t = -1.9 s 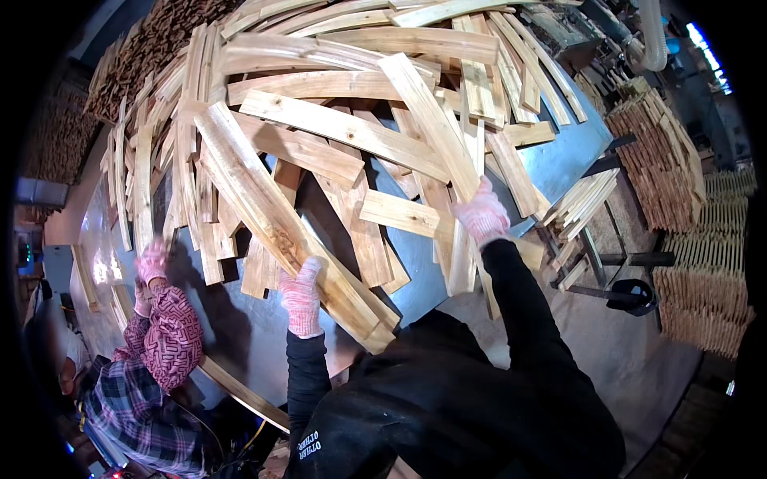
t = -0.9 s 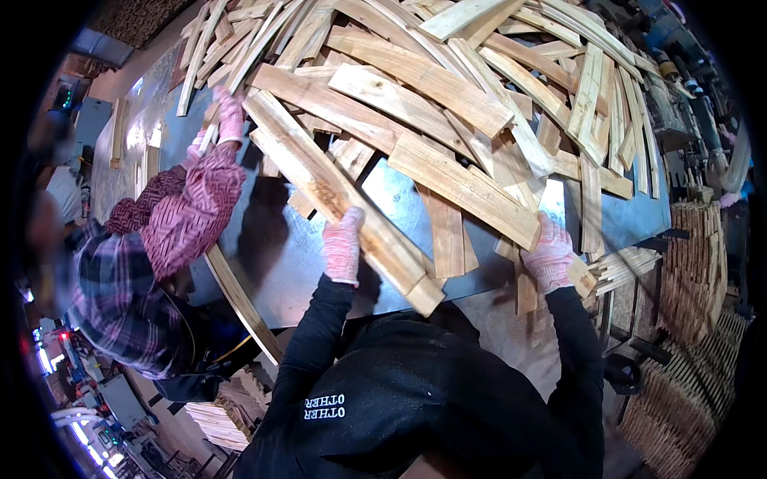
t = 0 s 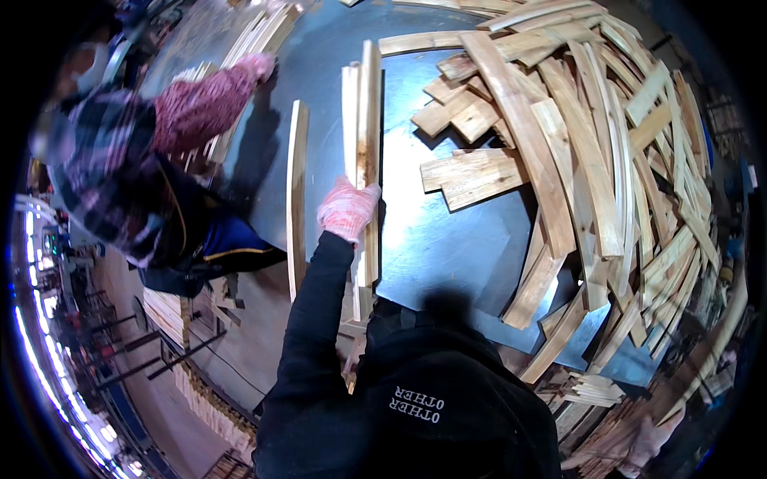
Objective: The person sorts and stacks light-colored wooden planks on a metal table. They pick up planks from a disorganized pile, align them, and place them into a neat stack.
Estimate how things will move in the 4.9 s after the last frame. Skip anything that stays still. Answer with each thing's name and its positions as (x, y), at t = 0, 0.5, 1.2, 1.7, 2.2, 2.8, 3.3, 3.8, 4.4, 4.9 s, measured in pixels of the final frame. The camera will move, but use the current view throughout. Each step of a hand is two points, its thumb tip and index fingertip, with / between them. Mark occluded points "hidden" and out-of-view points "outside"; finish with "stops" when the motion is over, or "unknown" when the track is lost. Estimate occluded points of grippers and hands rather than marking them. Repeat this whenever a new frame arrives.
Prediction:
bundle of wooden planks: (363, 180) (392, 202) (406, 188) (393, 191) (373, 201) (380, 181) hidden hidden hidden hidden
few wooden planks: (474, 213) (402, 163) (419, 176) (409, 180) hidden hidden hidden hidden hidden hidden
single wooden plank: hidden hidden hidden hidden (407, 180) (373, 205) (332, 191) (283, 179) (274, 190) hidden
pale knotted plank: hidden hidden hidden hidden hidden hidden hidden hidden (497, 220) (509, 229)
left hand: (374, 186)/(346, 185) (378, 190)/(364, 184) (399, 185)/(353, 166) (382, 208)/(341, 185) (393, 231)/(338, 201) (375, 228)/(349, 204) (345, 295)/(350, 260) (281, 257)/(268, 245) (408, 221)/(409, 211) (421, 204)/(422, 203)
right hand: (653, 402)/(676, 390) (388, 165)/(397, 155) (403, 215)/(433, 181) (391, 226)/(418, 200) (404, 197)/(422, 198) (418, 80)/(405, 48) (340, 142)/(323, 138) (468, 143)/(461, 110) (464, 135)/(477, 95) (529, 286)/(550, 245)

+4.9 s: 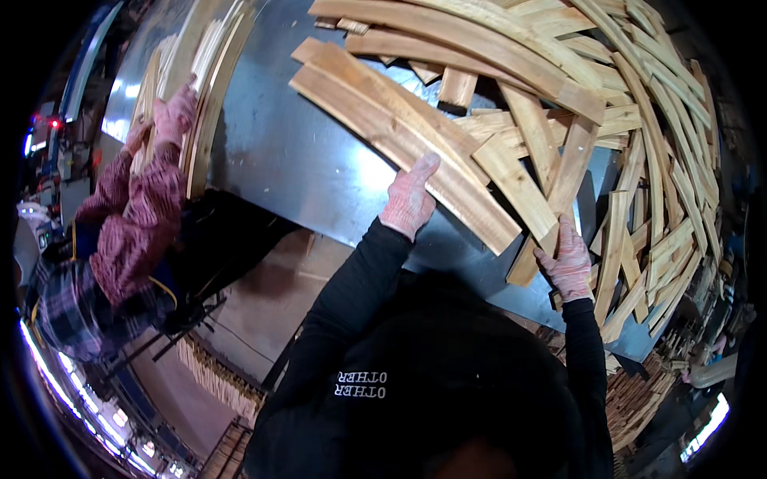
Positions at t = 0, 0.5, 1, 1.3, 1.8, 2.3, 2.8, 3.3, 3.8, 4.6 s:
stack of curved planks: (401, 156) (394, 154) (376, 147) (360, 175) (344, 184) (341, 199) (304, 184) (300, 112) (311, 169) (309, 135)
pale knotted plank: (521, 192) (386, 142) (383, 125) (348, 137) (327, 147) hidden hidden hidden hidden hidden
pair of reddish planks: hidden hidden (465, 61) (465, 61) (403, 90) (491, 149) (479, 161) outside outside hidden
left hand: (430, 160)/(429, 158) (419, 176)/(426, 166) (416, 168)/(431, 161) (394, 187)/(403, 179) (382, 199)/(383, 191) (337, 174)/(326, 181) (322, 189)/(279, 192) (327, 188)/(285, 175) (325, 196)/(297, 188) (331, 225)/(279, 203)
right hand: (538, 253)/(563, 214) (420, 156)/(434, 114) (442, 219)/(459, 167) (506, 94)/(519, 53) (477, 167)/(475, 113) (541, 211)/(494, 186) (512, 276)/(505, 219) (422, 55)/(406, 34) outside outside

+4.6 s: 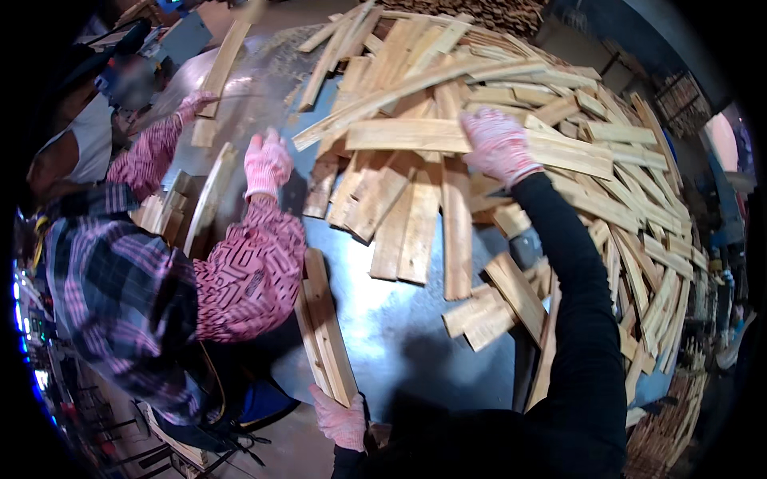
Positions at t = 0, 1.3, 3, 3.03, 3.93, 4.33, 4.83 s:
stack of curved planks: (326, 329) (377, 361) (383, 368) (383, 368) (384, 377) (388, 376) (388, 382)
wide pale planks: (479, 140) (473, 377) hidden hidden hidden hidden hidden
bunch of curved planks: hidden (609, 367) (591, 339) (589, 337) hidden hidden hidden
curved knotted plank: hidden (539, 329) (546, 273) (545, 275) (303, 308) (295, 329) (295, 329)
wide wooden plank: hidden hidden (528, 299) (528, 299) (528, 299) (537, 312) (482, 367)
tan wooden plank: hidden hidden hidden hidden (571, 331) (571, 331) (555, 283)
left hand: (358, 402)/(308, 388) (389, 412)/(348, 396) (505, 329)/(490, 300) (504, 338)/(487, 310) (331, 381)/(300, 369) (460, 415)/(451, 394) (471, 420)/(473, 403)
right hand: (469, 153)/(472, 123) (486, 408)/(489, 352) (579, 372)/(562, 352) (575, 372)/(560, 351) (415, 407)/(433, 367) (522, 307)/(509, 292) (543, 278)/(545, 242)

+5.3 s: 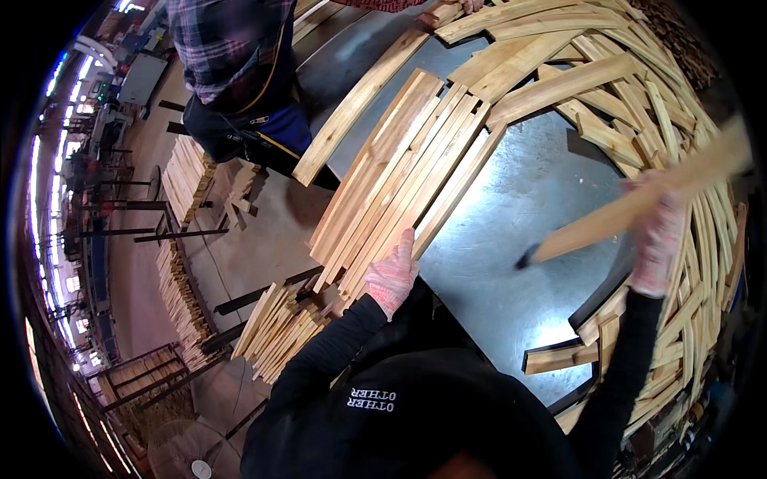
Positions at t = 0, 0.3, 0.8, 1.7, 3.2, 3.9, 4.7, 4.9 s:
stack of curved planks: (395, 186) (405, 185) (430, 204) (422, 247) (473, 219) (467, 205) (605, 13) (517, 102)
tan wooden plank: (641, 201) (451, 207) (461, 191) hidden hidden hidden hidden hidden
long brown plank: (561, 86) (561, 86) (561, 86) (561, 86) (621, 82) (533, 31) hidden hidden
left hand: (415, 265)/(407, 234) (400, 201)/(379, 175) (410, 197)/(383, 184) (406, 225)/(409, 214) (485, 282)/(471, 231) (485, 239)/(467, 198) unknown
right hand: (639, 195)/(634, 164) (465, 196)/(493, 196) (457, 209)/(486, 197) (446, 234)/(462, 221) (588, 110)/(597, 109) (561, 159)/(571, 150) unknown

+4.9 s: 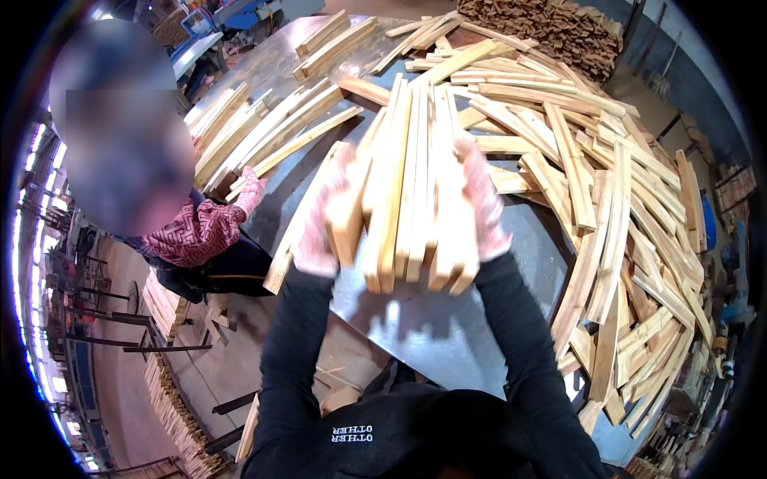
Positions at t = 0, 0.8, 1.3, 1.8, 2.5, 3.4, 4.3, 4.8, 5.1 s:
stack of curved planks: (405, 192) (363, 265) stops
fanned bunch of planks: hidden hidden (529, 265) (444, 281) (449, 304) (449, 294) (453, 276) (422, 250) (409, 259)
yellowish wooden plank: hidden hidden (448, 177) (448, 177) (448, 177) (448, 177) (461, 179) (543, 172) (591, 184)
left hand: (335, 180)/(356, 156) (315, 283)/(304, 273) (486, 294)/(481, 280) (459, 318)/(459, 303) (457, 314)/(458, 305) (467, 303)/(462, 293) (461, 296)/(454, 280) (425, 283)/(418, 268) (412, 278)/(409, 268)
right hand: (463, 168)/(456, 147) (384, 316)/(398, 295) (553, 281)/(583, 272) (505, 333)/(532, 298) (489, 319)/(520, 283) (526, 230)/(541, 197) (463, 187)/(441, 165) (537, 181)/(520, 161) (591, 163)/(572, 138)

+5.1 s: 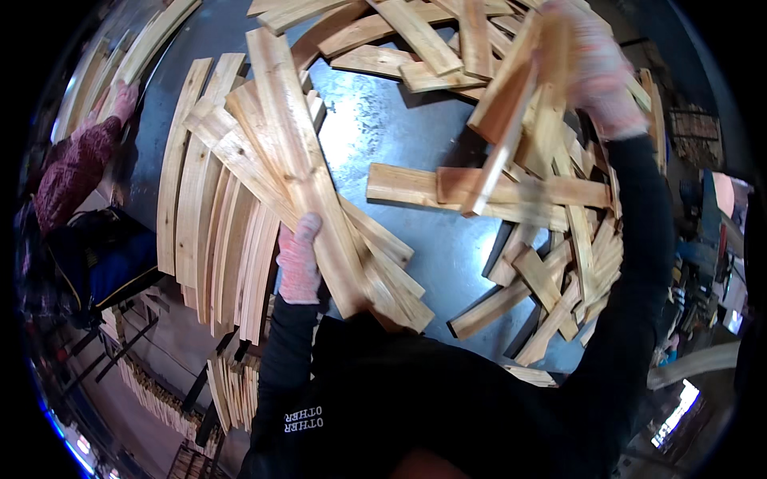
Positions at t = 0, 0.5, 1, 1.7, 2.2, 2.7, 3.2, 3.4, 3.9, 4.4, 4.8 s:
stack of curved planks: (237, 251) (237, 251) (237, 251) (237, 251) (237, 251) (237, 251) (225, 207) (254, 204) stops
fanned bunch of planks: (306, 192) (271, 209) (293, 210) (312, 209) (285, 202) (288, 216) (273, 180) hidden hidden hidden hidden
yellowish wooden plank: (551, 84) (549, 106) hidden hidden hidden hidden hidden hidden hidden hidden hidden
small bunch of planks: (491, 195) (523, 227) (531, 250) (431, 214) (339, 219) (345, 245) (325, 231) (301, 192) hidden hidden hidden
pair of wide knotted planks: hidden hidden hidden hidden hidden (434, 203) (434, 203) (434, 203) (396, 191) (237, 190) (532, 161)
light wooden plank: hidden hidden hidden hidden hidden hidden (404, 163) (404, 163) (404, 163) (444, 177) (494, 126)
left hand: (313, 218)/(311, 199) (252, 198)/(264, 187) (302, 268)/(256, 227) (318, 261)/(266, 233) (313, 270)/(317, 241) (318, 266)/(302, 248) (256, 254)/(225, 217) (287, 268)/(254, 228) (409, 233)/(399, 208) (302, 230)/(286, 189) (514, 264)/(502, 144)
right hand: (562, 62)/(540, 26) (494, 231)/(495, 199) (503, 256)/(510, 231) (406, 163)/(424, 141) (479, 193)/(501, 157) (332, 259)/(373, 210) (306, 247)/(337, 213) (305, 245)/(337, 200) (418, 222)/(440, 182) (445, 197)/(449, 150) (666, 130)/(683, 106)

